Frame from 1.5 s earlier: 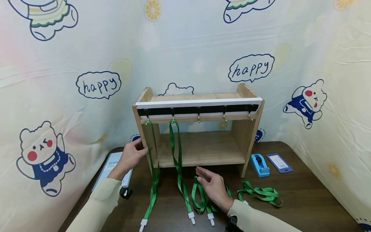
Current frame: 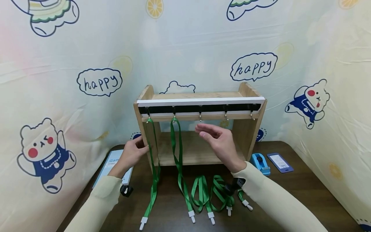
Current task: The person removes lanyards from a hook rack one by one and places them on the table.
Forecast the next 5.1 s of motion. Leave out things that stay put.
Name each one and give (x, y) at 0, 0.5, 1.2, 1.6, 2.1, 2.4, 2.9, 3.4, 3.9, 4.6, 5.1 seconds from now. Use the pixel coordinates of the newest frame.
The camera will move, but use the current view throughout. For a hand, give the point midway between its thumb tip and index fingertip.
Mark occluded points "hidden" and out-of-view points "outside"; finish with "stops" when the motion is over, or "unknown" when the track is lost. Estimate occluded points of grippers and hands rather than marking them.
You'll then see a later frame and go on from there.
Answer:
green lanyard with white clip: (180, 169) (180, 169) (180, 169) (176, 167) (174, 166) (173, 166) (172, 166) (172, 168) (172, 174) (181, 187) (176, 199)
right hand: (193, 129) (184, 126) (172, 126) (168, 125) (163, 126) (161, 125) (161, 123) (160, 127) (162, 140) (164, 166) (165, 186)

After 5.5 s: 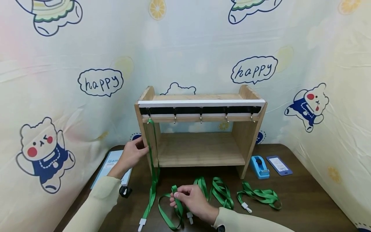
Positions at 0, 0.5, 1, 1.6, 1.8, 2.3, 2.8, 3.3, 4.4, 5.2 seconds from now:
right hand: (166, 197) (168, 187) (167, 185) (167, 182) (168, 179) (172, 151) (169, 133) (157, 130) (140, 126) (136, 126)

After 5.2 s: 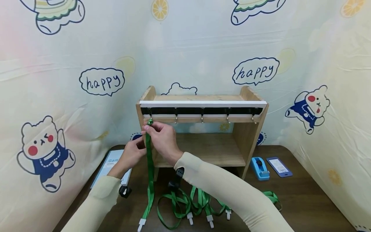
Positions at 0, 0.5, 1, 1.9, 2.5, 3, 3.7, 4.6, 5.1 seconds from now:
green lanyard with white clip: (151, 173) (151, 172) (150, 174) (148, 188) (146, 205) stops
right hand: (137, 126) (138, 125) (137, 127) (131, 159) (133, 187) (137, 187) (139, 184) (144, 179) (160, 167)

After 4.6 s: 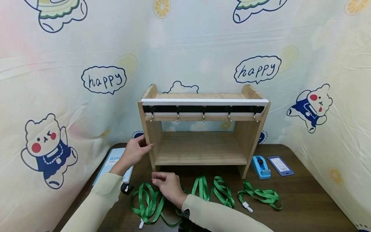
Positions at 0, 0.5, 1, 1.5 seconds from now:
right hand: (146, 177) (162, 165) (183, 152) unknown

